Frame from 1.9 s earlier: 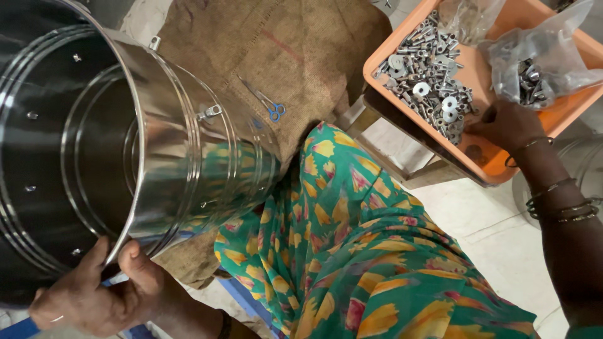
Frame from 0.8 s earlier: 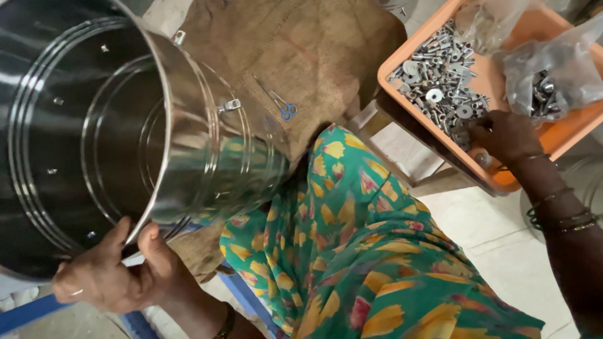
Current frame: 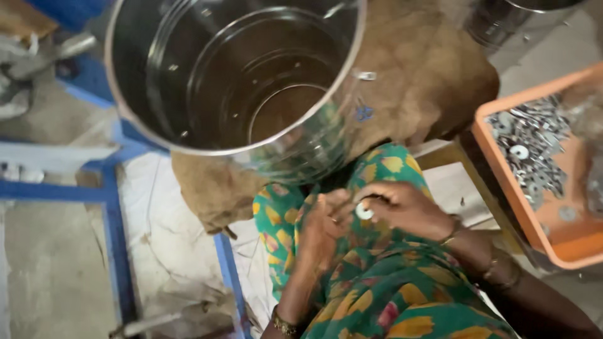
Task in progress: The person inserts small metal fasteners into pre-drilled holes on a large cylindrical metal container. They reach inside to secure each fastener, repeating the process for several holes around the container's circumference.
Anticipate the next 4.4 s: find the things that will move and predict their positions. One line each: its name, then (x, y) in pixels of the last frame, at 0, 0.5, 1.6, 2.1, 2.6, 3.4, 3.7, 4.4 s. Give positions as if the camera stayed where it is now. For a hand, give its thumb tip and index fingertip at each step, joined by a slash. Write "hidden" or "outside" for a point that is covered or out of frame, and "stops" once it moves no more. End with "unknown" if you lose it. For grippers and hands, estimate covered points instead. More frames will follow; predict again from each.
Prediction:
metal bolt with eye head: hidden (340, 212) (347, 226) (347, 224) (346, 220) (356, 216) (351, 204) (339, 168)
flat metal washer: (364, 211) hidden hidden (324, 232) (325, 224) hidden hidden (335, 164)
left hand: (322, 197)/(345, 196) (319, 219)/(332, 217) (342, 233)/(338, 225) (293, 215)/(327, 206) (293, 217)/(328, 199) (345, 235)/(344, 194) (342, 250)/(347, 201) (278, 242)/(301, 215)
right hand: (365, 205)/(356, 202) (336, 195)/(329, 194) (353, 219)/(351, 219) (359, 222)/(356, 220) (356, 220)/(355, 216) (359, 219)/(354, 216) (363, 208)/(356, 208) (351, 177)/(350, 175)

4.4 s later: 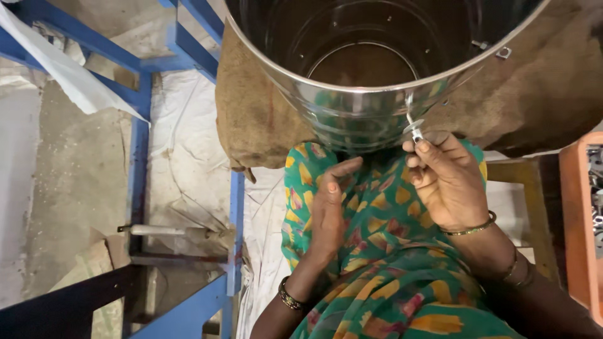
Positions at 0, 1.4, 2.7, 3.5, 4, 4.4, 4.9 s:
metal bolt with eye head: (416, 131) (408, 123) (366, 140) (354, 148) (352, 150) (350, 147) (352, 145)
flat metal washer: (414, 125) (408, 114) (366, 134) (355, 144) hidden hidden hidden
left hand: (331, 182)/(356, 165) (418, 138)/(424, 137) (365, 147)/(374, 161) (353, 154)/(363, 166) (354, 155)/(359, 167) (352, 150)/(357, 167) (354, 148)/(354, 171)
right hand: (426, 145)/(425, 142) (479, 154)/(464, 145) (459, 40)/(470, 23) (327, 68)/(333, 77) (336, 121)/(339, 131) (345, 128)/(346, 134) (352, 125)/(347, 129)

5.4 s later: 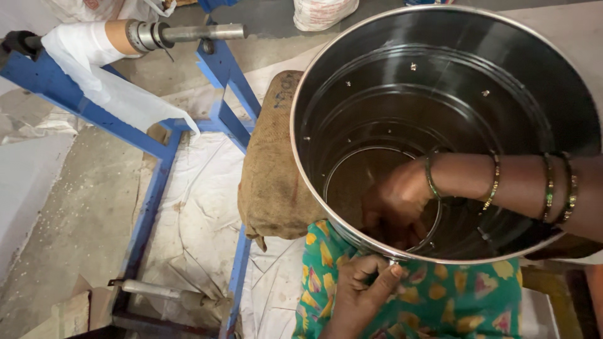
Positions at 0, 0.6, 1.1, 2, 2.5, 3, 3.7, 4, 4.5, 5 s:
right hand: (395, 245)/(387, 245) (386, 249)/(389, 251) (392, 249)/(388, 251) (383, 239)/(378, 241) (395, 252)/(381, 248) (388, 241)/(391, 245) (390, 253)/(393, 251) (391, 247)/(393, 247) (392, 251)/(394, 250) (387, 246)/(393, 246)

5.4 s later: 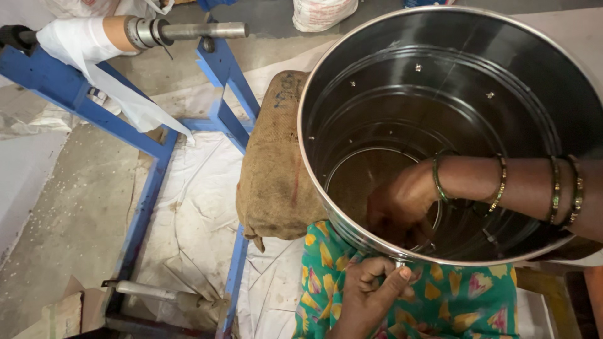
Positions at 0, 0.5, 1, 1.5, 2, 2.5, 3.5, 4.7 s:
left hand: (406, 270)/(403, 289) (406, 270)/(404, 288) (405, 268)/(400, 289) (404, 269)/(401, 288) (405, 270)/(404, 286) (405, 271)/(403, 286) (406, 271)/(407, 284) (410, 277)/(414, 278)
right hand: (393, 247)/(388, 246) (396, 230)/(382, 236) (387, 241)/(382, 242) (395, 239)/(388, 250) (389, 242)/(388, 247) (392, 245)/(396, 245) (389, 242)/(387, 247) (406, 229)/(401, 236)

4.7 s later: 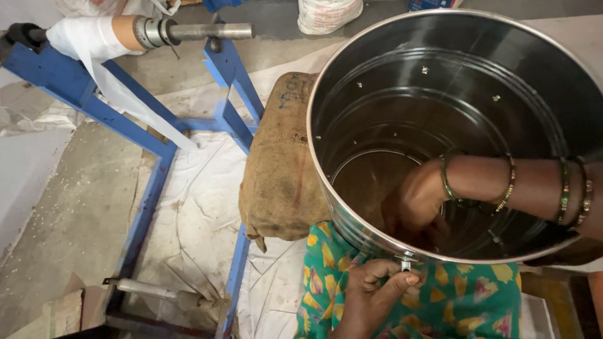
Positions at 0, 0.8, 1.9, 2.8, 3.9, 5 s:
left hand: (413, 276)/(416, 278) (412, 273)/(412, 276) (410, 272)/(404, 272) (411, 273)/(402, 272) (409, 270)/(404, 270) (410, 272)/(403, 277)
right hand: (410, 230)/(404, 236) (405, 226)/(385, 233) (410, 233)/(391, 240) (409, 231)/(401, 237) (406, 240)/(396, 242) (405, 240)/(392, 242)

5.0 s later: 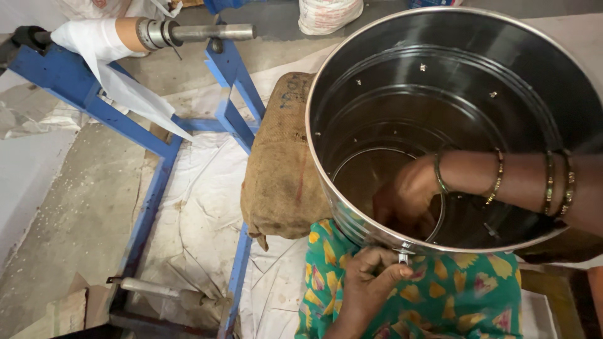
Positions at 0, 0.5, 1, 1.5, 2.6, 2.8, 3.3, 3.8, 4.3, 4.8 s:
left hand: (409, 269)/(402, 273) (416, 272)/(404, 276) (407, 265)/(397, 281) (411, 269)/(396, 281) (407, 263)/(386, 282) (408, 257)/(405, 278) (402, 256)/(411, 275) (402, 256)/(410, 274) (406, 262)/(410, 275) (405, 260)/(411, 274)
right hand: (404, 236)/(391, 239) (393, 242)/(391, 245) (399, 241)/(387, 241) (397, 243)/(395, 246) (394, 245)/(397, 245) (395, 239)/(400, 241) (394, 241)/(393, 244) (396, 236)/(394, 237) (396, 246)/(398, 243) (388, 210)/(381, 212)

